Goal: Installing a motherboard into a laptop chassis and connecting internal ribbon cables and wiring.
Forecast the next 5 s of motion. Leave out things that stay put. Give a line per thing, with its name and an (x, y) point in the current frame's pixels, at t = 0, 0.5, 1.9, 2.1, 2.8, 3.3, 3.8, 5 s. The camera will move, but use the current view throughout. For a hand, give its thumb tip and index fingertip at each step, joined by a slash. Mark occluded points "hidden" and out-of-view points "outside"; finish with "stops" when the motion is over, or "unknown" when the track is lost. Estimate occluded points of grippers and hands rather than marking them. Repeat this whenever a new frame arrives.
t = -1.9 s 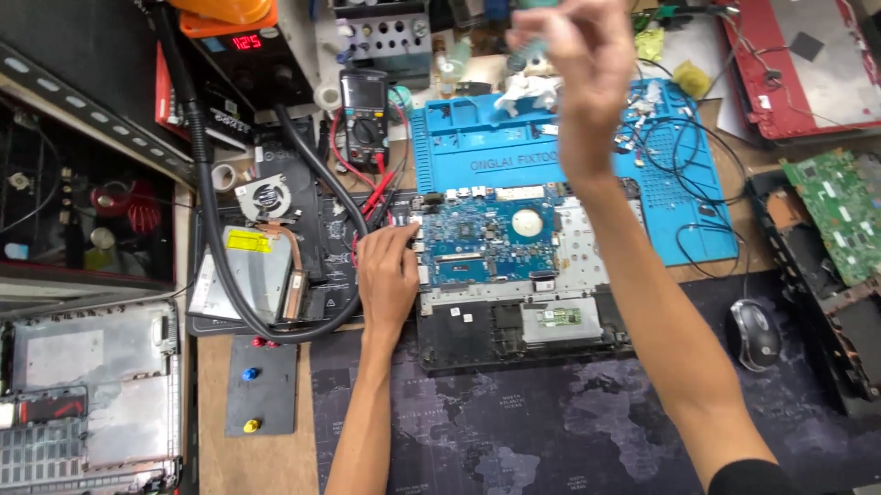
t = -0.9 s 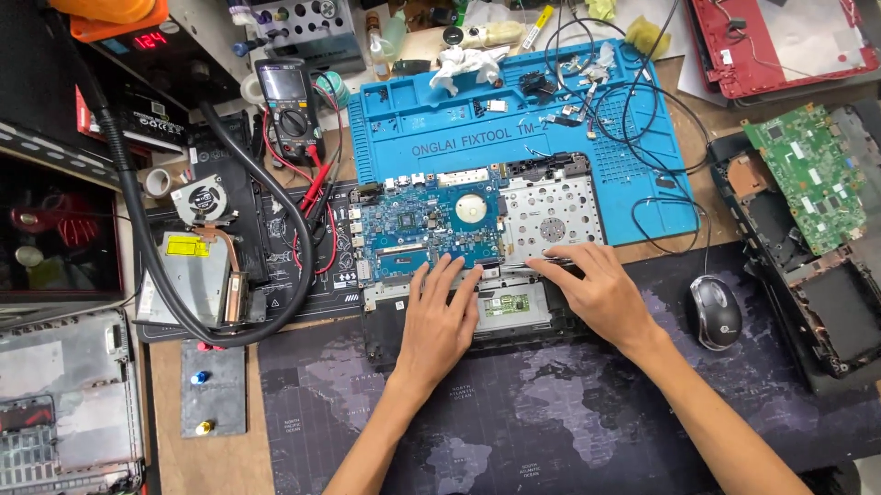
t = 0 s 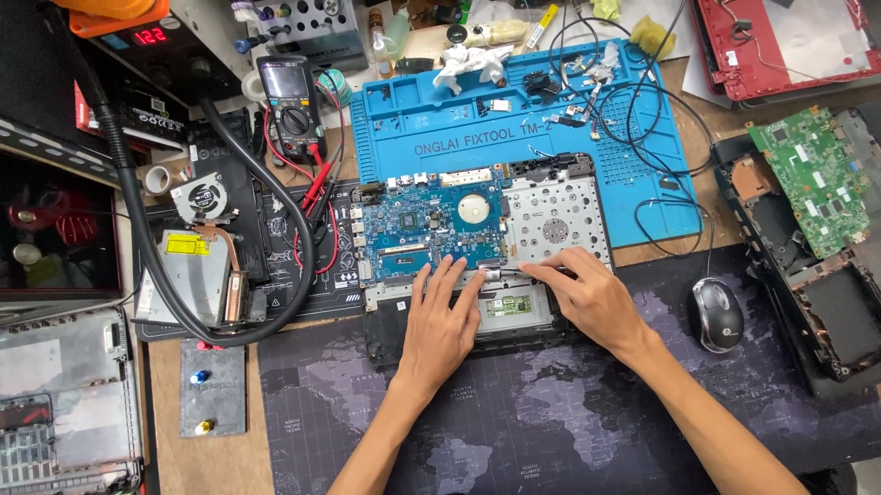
black metal tweezers: (537, 267) (539, 266) (512, 263) (512, 268) (507, 274) (505, 274) (520, 259) (494, 270)
left hand: (472, 300)/(485, 274) (482, 291)/(481, 274) (488, 272)/(475, 275) (492, 279)/(476, 275) (487, 275)/(475, 272) (475, 271)/(475, 266) (472, 268)/(476, 268) (478, 278)/(478, 266)
right hand: (552, 271)/(528, 274) (553, 268)/(530, 271) (506, 270)/(505, 267) (507, 277)/(506, 265) (503, 282)/(497, 271) (504, 280)/(498, 274) (520, 265)/(512, 257) (512, 271)/(510, 265)

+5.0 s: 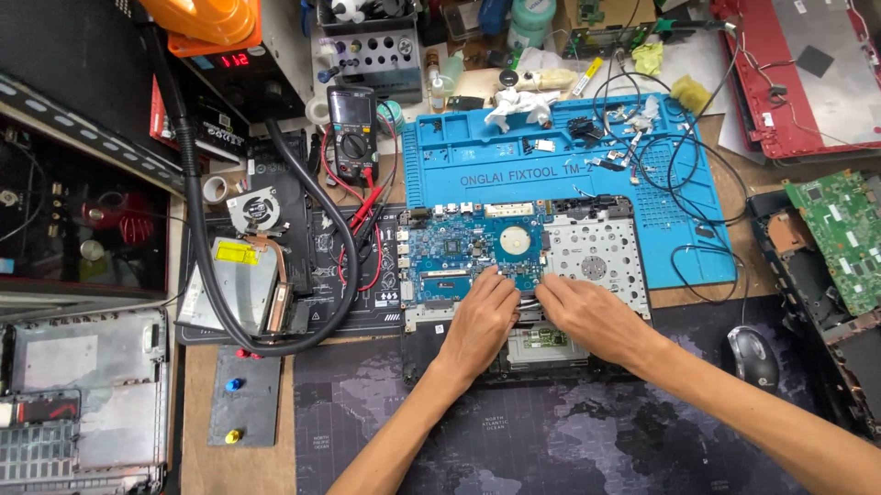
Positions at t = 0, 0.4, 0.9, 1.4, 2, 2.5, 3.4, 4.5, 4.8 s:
black metal tweezers: (531, 301) (547, 301) (526, 244) (464, 207) (452, 211) stops
left hand: (515, 307)/(516, 295) (494, 312)/(505, 297) (425, 213)/(423, 193) (419, 222)/(424, 218) (418, 219)/(423, 218) (415, 219)/(420, 220) stops
right hand: (549, 303)/(548, 297) (553, 313)/(548, 295) (514, 256)/(509, 241) (456, 216)/(448, 202) (453, 216)/(447, 218) (453, 222)/(446, 221) stops

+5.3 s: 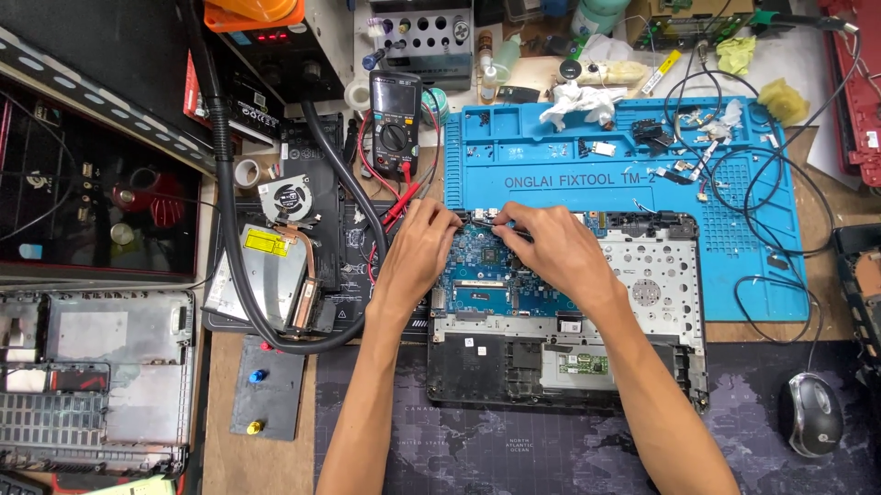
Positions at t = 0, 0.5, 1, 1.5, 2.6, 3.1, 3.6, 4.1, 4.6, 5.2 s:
black metal tweezers: (502, 227) (502, 227) (503, 227) (504, 224) (537, 220) (532, 218) (575, 190) (656, 227) (653, 251) (656, 264)
left hand: (452, 228)/(457, 229) (452, 229)/(457, 228) (457, 228)/(457, 230) (444, 227)/(457, 230) (452, 230)/(457, 229) (399, 232)/(415, 223) (436, 257)/(449, 233) (436, 254)/(454, 237) (445, 255)/(455, 237) (414, 262)/(432, 263)
right hand: (502, 236)/(496, 229) (501, 237)/(495, 231) (502, 237)/(497, 228) (502, 237)/(497, 228) (522, 226)/(520, 216) (522, 225)/(520, 214) (570, 197)/(565, 183) (664, 247)/(655, 227) (657, 268)/(648, 257) (650, 270)/(649, 256)

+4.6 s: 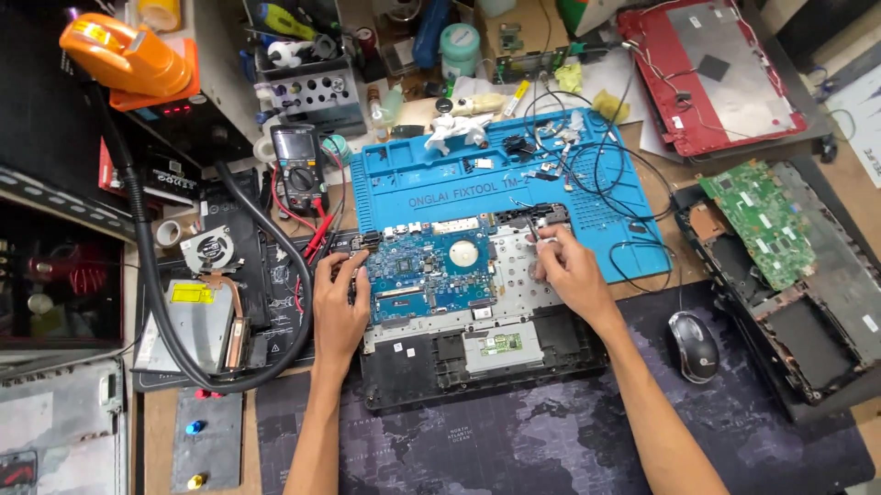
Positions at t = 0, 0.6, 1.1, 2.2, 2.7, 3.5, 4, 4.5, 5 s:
black metal tweezers: (534, 234) (536, 242) (483, 203) hidden hidden hidden hidden hidden hidden
blue-handled precision screwdriver: hidden hidden hidden hidden (246, 118) (609, 141) (599, 143) (616, 135) (616, 135)
left hand: (359, 270)/(367, 254) (332, 281)/(347, 278) (329, 285)/(343, 284) (333, 285)/(343, 277) (331, 285)/(344, 279) (383, 253)/(387, 252) (465, 162)/(470, 156) (464, 157)/(471, 150) (456, 156)/(474, 144)
right hand: (538, 246)/(532, 240) (531, 248)/(531, 238) (469, 225)/(474, 206) (287, 108)/(279, 95) (246, 123)/(235, 112) (604, 142)/(599, 133) (598, 150)/(593, 134) (611, 143)/(607, 129) (612, 142)/(608, 128)

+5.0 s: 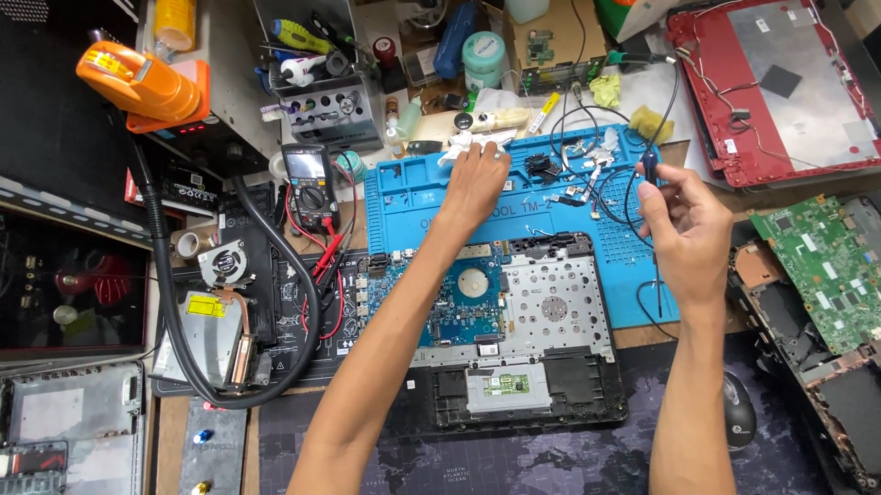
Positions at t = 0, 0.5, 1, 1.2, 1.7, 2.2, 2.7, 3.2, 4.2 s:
blue-handled precision screwdriver: (650, 177) (652, 177) (644, 179) (639, 180) (638, 180) (528, 233) (534, 238) stops
small wireless card with white label: (507, 186) (507, 186) (507, 186) (507, 186) (507, 208) (507, 234) (513, 246) stops
left hand: (477, 176)/(497, 163) (478, 181)/(501, 172) (493, 195)/(492, 175) (494, 195)/(491, 174) (499, 193)/(494, 190) (502, 240)/(505, 234) (491, 248)/(491, 247) (494, 276)/(495, 262) (492, 275)/(497, 261)
right hand: (644, 186)/(641, 167) (647, 185)/(646, 172) (641, 189)/(638, 169) (638, 189)/(634, 169) (637, 190)/(629, 172) (514, 244)/(511, 222) (525, 255)/(524, 245) stops

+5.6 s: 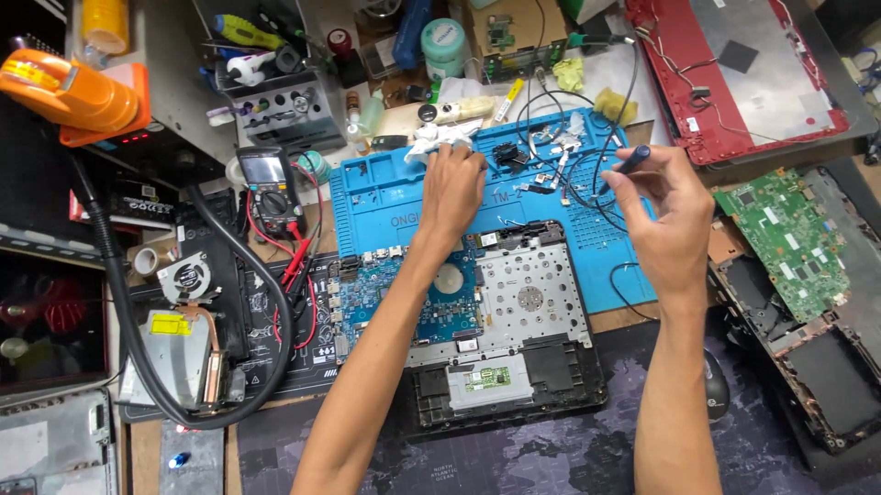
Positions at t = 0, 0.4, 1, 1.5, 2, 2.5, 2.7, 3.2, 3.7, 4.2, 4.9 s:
blue-handled precision screwdriver: (624, 168) (625, 167) (625, 170) (623, 167) (542, 194) (535, 199) (536, 200) (539, 200) (540, 204) (556, 194) (569, 190)
tiny screw: hidden hidden hidden hidden hidden (423, 240) (426, 242) (427, 243) (431, 249) (435, 250) (463, 249)
left hand: (480, 172)/(483, 169) (482, 170)/(482, 171) (474, 167)/(486, 170) (444, 212)/(446, 227) (431, 250)/(437, 260) (418, 244)/(424, 253) (422, 248)/(423, 250) (421, 249)/(422, 251) (424, 255)/(425, 253) (444, 271)/(432, 220) (494, 242)/(490, 231)
right hand: (609, 171)/(618, 155) (612, 171)/(617, 158) (612, 174)/(620, 163) (613, 166)/(627, 156) (548, 187)/(561, 172) (549, 194)/(561, 182) (548, 198)/(561, 183) (552, 196)/(566, 181) (544, 198)/(564, 191) (566, 182)/(631, 164) (582, 179)/(631, 168)

